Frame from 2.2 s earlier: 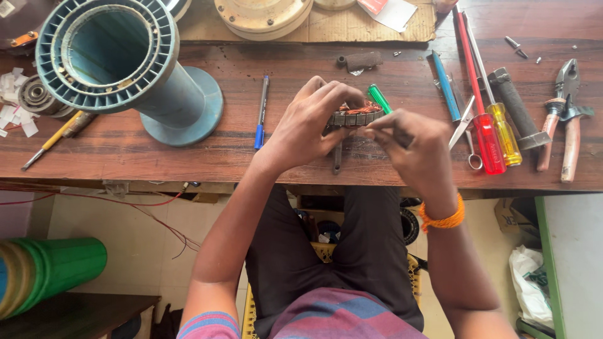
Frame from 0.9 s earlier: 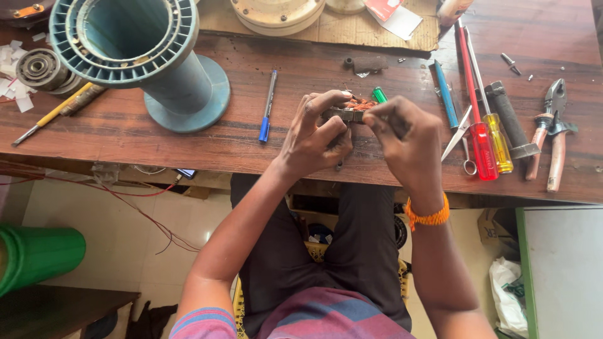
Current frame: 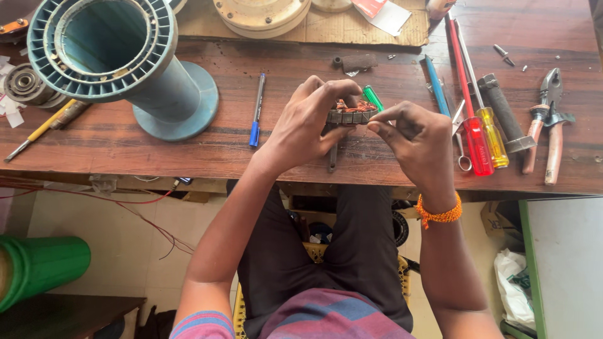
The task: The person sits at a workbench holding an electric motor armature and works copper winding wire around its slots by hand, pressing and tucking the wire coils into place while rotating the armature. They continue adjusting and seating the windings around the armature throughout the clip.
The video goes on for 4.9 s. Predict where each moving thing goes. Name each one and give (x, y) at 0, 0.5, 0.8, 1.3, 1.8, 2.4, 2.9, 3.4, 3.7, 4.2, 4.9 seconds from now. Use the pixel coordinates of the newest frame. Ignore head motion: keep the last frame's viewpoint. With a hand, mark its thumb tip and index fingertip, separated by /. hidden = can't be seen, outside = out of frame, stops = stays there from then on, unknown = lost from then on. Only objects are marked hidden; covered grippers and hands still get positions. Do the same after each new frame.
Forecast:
left hand: (350, 133)/(355, 88) (342, 139)/(356, 131) (338, 132)/(325, 131) (339, 130)/(331, 128) (354, 131)/(350, 99) (350, 133)/(358, 113) (335, 133)/(325, 131) (337, 129)/(330, 132) (338, 133)/(333, 132) (352, 131)/(346, 103) (346, 134)/(355, 116)
right hand: (371, 124)/(375, 119) (343, 149)/(349, 148) (361, 145)/(364, 142) (345, 99)/(347, 95) (372, 109)/(375, 104) (346, 149)/(351, 147) (368, 138)/(371, 136) (345, 97)/(344, 91) (342, 91)/(343, 90) (366, 93)/(368, 90) (347, 150)/(352, 147)

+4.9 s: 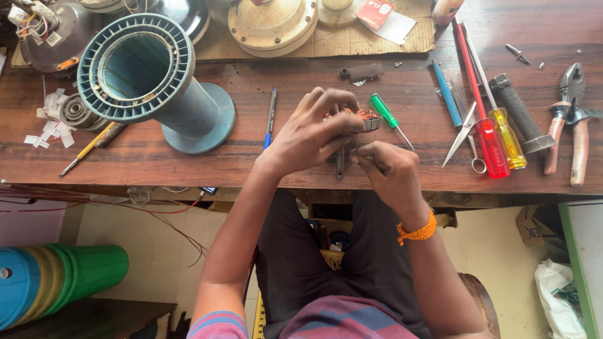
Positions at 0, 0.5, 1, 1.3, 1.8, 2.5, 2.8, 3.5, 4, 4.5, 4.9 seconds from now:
motor armature with copper windings: (357, 121) (351, 120) (350, 122) (353, 123) (357, 123) (344, 125) (347, 125) (351, 125) (353, 126) (341, 126) (349, 123)
left hand: (351, 141)/(359, 123) (340, 140)/(331, 140) (346, 140)/(342, 134) (357, 138)/(354, 102) (353, 140)/(366, 114) (342, 141)/(330, 143) (347, 140)/(335, 141) (352, 144)/(362, 97) (346, 152)/(353, 145) (344, 141)/(334, 142) (344, 137)/(338, 138)
right hand: (355, 156)/(360, 153) (364, 136)/(369, 132) (354, 98)/(356, 91) (372, 115)/(375, 110) (356, 149)/(361, 145) (356, 126)/(361, 122) (354, 98)/(355, 93) (372, 137)/(374, 131) (353, 160)/(357, 160) (353, 120)/(359, 117) (354, 102)/(355, 101)

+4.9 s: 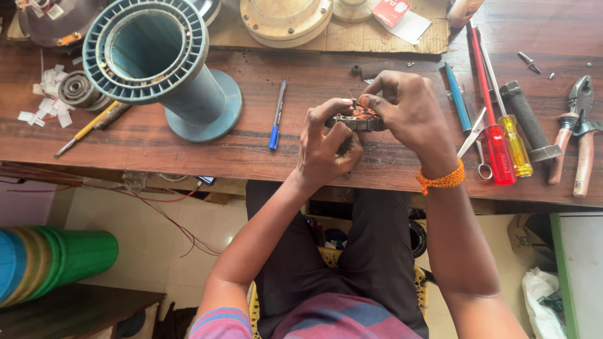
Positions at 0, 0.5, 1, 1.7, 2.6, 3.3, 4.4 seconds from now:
left hand: (354, 133)/(348, 134) (362, 138)/(360, 113) (357, 145)/(373, 137) (356, 141)/(345, 137) (362, 139)/(359, 121) (362, 146)/(367, 114) (352, 149)/(356, 150)
right hand: (366, 99)/(367, 98) (384, 128)/(389, 121) (362, 152)/(368, 154) (366, 114)/(372, 112) (381, 138)/(384, 135) (386, 128)/(388, 123) (364, 168)/(363, 162)

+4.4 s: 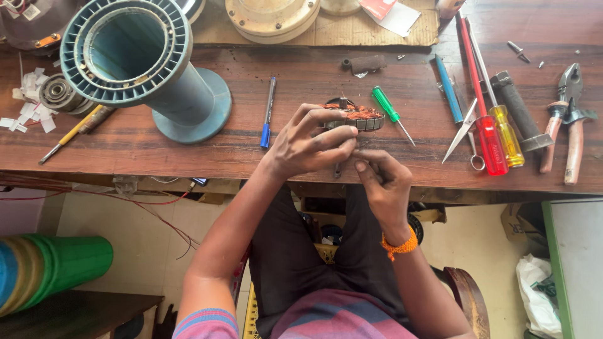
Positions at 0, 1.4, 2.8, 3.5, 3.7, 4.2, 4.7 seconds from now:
left hand: (345, 144)/(349, 145) (353, 138)/(358, 114) (360, 138)/(350, 122) (355, 138)/(358, 116) (348, 145)/(354, 142) (345, 136)/(336, 135) (354, 137)/(349, 116)
right hand: (358, 162)/(356, 157) (371, 134)/(375, 129) (373, 103)/(374, 99) (357, 153)/(362, 149) (354, 157)/(360, 160) (359, 112)/(362, 110) (373, 104)/(375, 100)

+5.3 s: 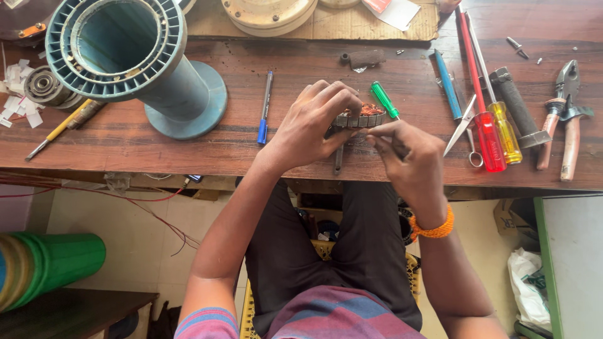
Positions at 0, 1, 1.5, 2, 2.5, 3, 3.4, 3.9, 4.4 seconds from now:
motor armature with copper windings: (357, 118) (345, 117) (356, 117) (356, 117) (357, 115) (340, 117) (354, 116) stops
left hand: (355, 133)/(355, 108) (343, 133)/(333, 136) (346, 133)/(341, 124) (338, 137)/(340, 121) (349, 142)/(350, 140) (344, 132)/(337, 133) (344, 132)/(338, 130) (355, 137)/(351, 110) (346, 139)/(354, 123)
right hand: (372, 139)/(374, 132) (349, 100)/(347, 96) (375, 104)/(377, 99) (359, 139)/(364, 135) (357, 155)/(358, 147) (350, 104)/(350, 99) (347, 85)/(358, 84) (377, 132)/(383, 124) (358, 150)/(355, 146)

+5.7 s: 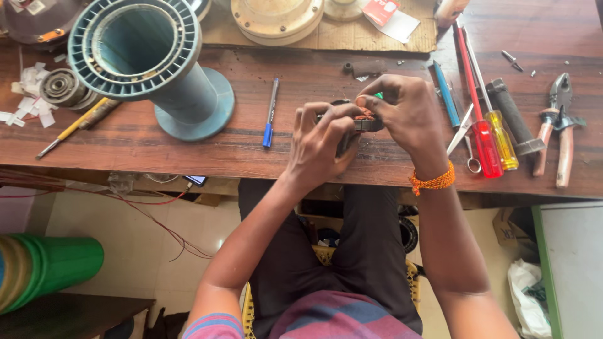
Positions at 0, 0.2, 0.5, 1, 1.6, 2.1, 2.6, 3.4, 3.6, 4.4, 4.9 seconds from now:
motor armature with copper windings: (361, 121) (357, 123) (359, 122) (360, 117) (346, 122) (347, 122) (358, 123) (359, 120) (355, 120) (361, 121) (361, 121)
left hand: (356, 139)/(351, 124) (360, 137)/(354, 107) (351, 139)/(356, 113) (350, 145)/(359, 140) (345, 137)/(336, 136) (347, 138)/(340, 138) (354, 140)/(355, 115) (354, 144)/(351, 140) (347, 140)/(335, 140) (347, 138)/(344, 124) (346, 139)/(344, 125)
right hand: (361, 98)/(360, 94) (378, 110)/(381, 105) (369, 141)/(374, 135) (351, 155)/(356, 156) (358, 117)/(362, 114) (355, 104)/(355, 101) (382, 116)/(384, 113) (355, 159)/(359, 160) (370, 138)/(375, 137) (384, 110)/(386, 106) (360, 150)/(364, 147)

